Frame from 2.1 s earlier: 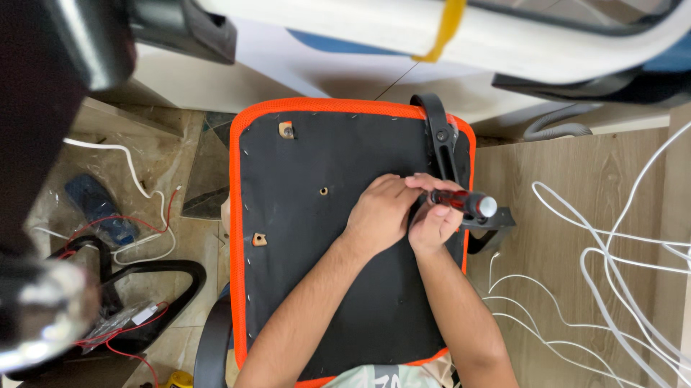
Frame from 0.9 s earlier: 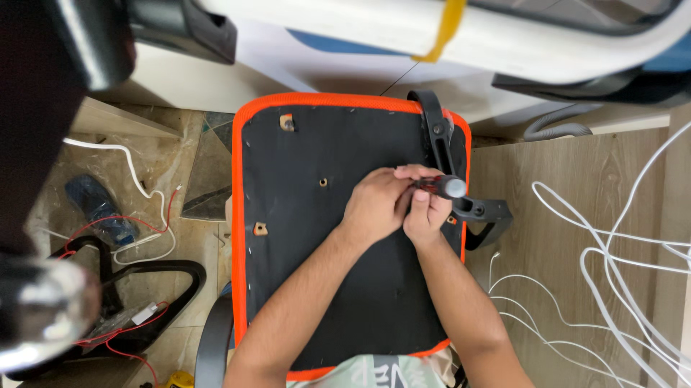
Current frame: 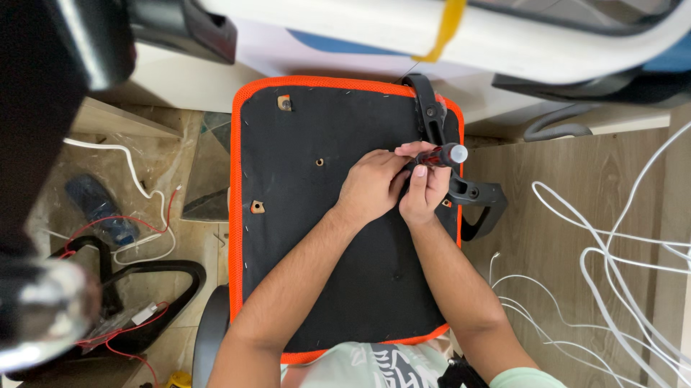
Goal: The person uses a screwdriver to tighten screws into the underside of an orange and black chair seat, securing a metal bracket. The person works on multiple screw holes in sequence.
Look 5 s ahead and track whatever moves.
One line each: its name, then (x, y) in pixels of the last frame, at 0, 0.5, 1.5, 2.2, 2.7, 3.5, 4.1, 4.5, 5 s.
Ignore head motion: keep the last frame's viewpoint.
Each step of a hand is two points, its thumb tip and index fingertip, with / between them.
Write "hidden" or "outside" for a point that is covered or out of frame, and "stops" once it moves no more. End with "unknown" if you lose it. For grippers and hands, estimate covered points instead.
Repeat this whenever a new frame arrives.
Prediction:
red and black screwdriver: (441, 156) (433, 154) (443, 152) (442, 150) (443, 149) (438, 147) (434, 147) (435, 152) (438, 177)

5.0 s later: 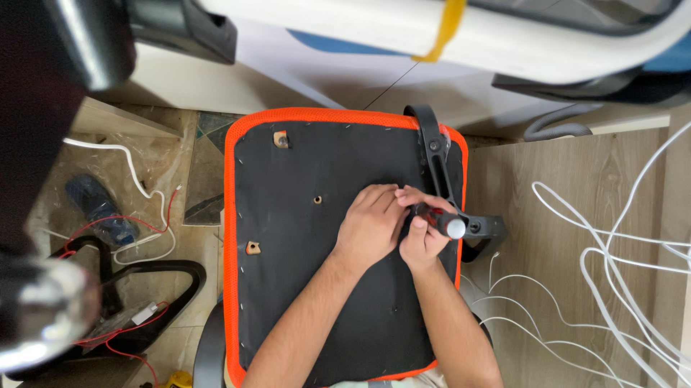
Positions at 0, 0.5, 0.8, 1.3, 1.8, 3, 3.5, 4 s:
red and black screwdriver: (438, 219) (451, 240) (448, 250) (453, 264) (469, 227) (439, 170) stops
left hand: (402, 213)/(404, 200) (405, 218)/(406, 205) (403, 219)/(406, 204) (401, 223)/(405, 207) (402, 221)/(405, 198) (398, 189)/(405, 180) (400, 193)/(405, 180) (399, 187)/(402, 179)
right hand: (418, 220)/(426, 198) (422, 233)/(432, 205) (418, 236)/(428, 208) (428, 245)/(437, 222) (437, 226)/(440, 199) (425, 187)/(416, 168) (424, 186)/(415, 170) (425, 185)/(420, 165)

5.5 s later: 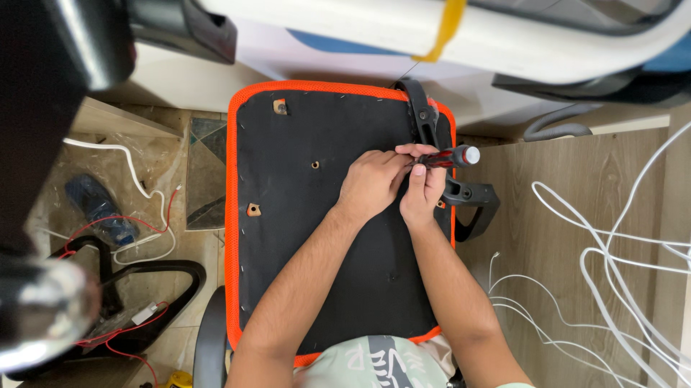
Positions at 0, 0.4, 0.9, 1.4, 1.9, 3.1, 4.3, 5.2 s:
red and black screwdriver: (448, 157) (459, 163) (465, 173) (463, 168) (452, 151) (457, 145) (462, 171) (448, 216)
left hand: (405, 169)/(409, 161) (410, 174)/(412, 168) (411, 177)/(412, 170) (410, 175)/(411, 169) (406, 163)/(411, 159) (406, 163)/(409, 158) (406, 176)/(408, 168) (400, 207)/(403, 180)
right hand: (418, 164)/(418, 148) (426, 171)/(425, 154) (430, 179)/(429, 160) (430, 174)/(429, 155) (422, 162)/(426, 136) (428, 159)/(426, 136) (428, 177)/(428, 152) (416, 205)/(416, 175)

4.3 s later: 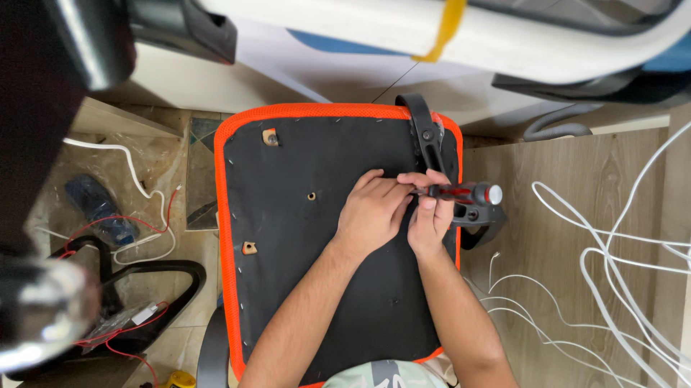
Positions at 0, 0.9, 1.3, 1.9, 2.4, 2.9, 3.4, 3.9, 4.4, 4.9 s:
red and black screwdriver: (464, 193) (450, 245) (475, 215) (458, 197) (453, 163) (463, 155) (473, 188) (456, 179) (448, 176) (447, 188)
orange and black chair seat: (340, 242) (343, 248) (344, 249) (344, 249) (343, 236) (340, 225) (343, 233) (346, 237) stops
left hand: (407, 198)/(409, 190) (401, 231)/(404, 204) (400, 235)/(401, 209) (391, 243)/(393, 217) (389, 207)/(385, 200) (385, 201)/(383, 193) (384, 222)/(385, 207) (380, 236)/(382, 220) stops
right hand: (430, 199)/(429, 172) (417, 233)/(417, 201) (442, 218)/(439, 194) (427, 206)/(420, 186) (429, 181)/(417, 161) (433, 171)/(424, 150) (439, 195)/(435, 168) (430, 193)/(420, 172) (424, 193)/(414, 170) (423, 198)/(414, 174)

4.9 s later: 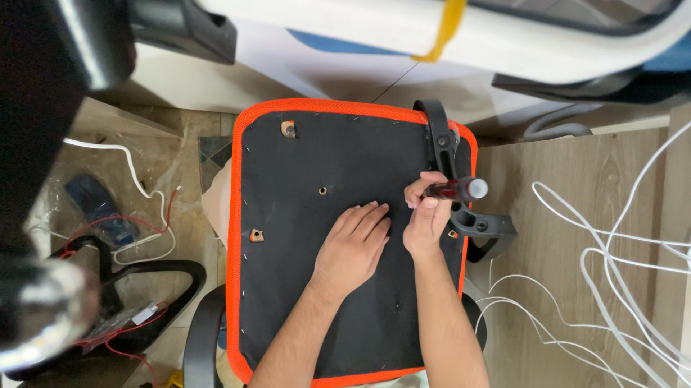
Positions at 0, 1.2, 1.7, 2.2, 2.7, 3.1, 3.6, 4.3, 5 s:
red and black screwdriver: (455, 190) (457, 194) (468, 187) (464, 190) (457, 199) (471, 194) (468, 189) (475, 196) (460, 205)
right hand: (430, 200)/(422, 175) (431, 202)/(455, 177) (439, 197)/(534, 168) (462, 194)/(489, 180) (479, 207)/(474, 191) (521, 198)/(487, 188) (512, 184)/(479, 179) (529, 205)/(486, 187) (495, 217)/(476, 193)

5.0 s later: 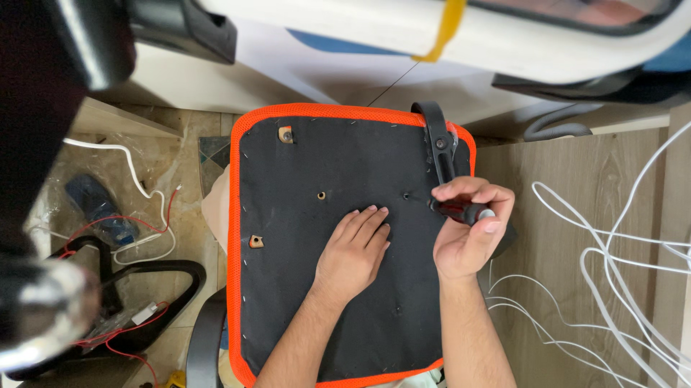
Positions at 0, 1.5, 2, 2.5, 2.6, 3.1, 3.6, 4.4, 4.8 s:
red and black screwdriver: (460, 210) (471, 216) (471, 211) (471, 211) (475, 211) (471, 213) (478, 213) (475, 210) (472, 214)
right hand: (495, 223)/(476, 198) (509, 236)/(484, 207) (512, 228)/(482, 203) (513, 229)/(483, 204) (522, 226)/(483, 205) (518, 228)/(478, 207) (521, 231)/(487, 207) (523, 225)/(481, 207) (510, 233)/(480, 207)

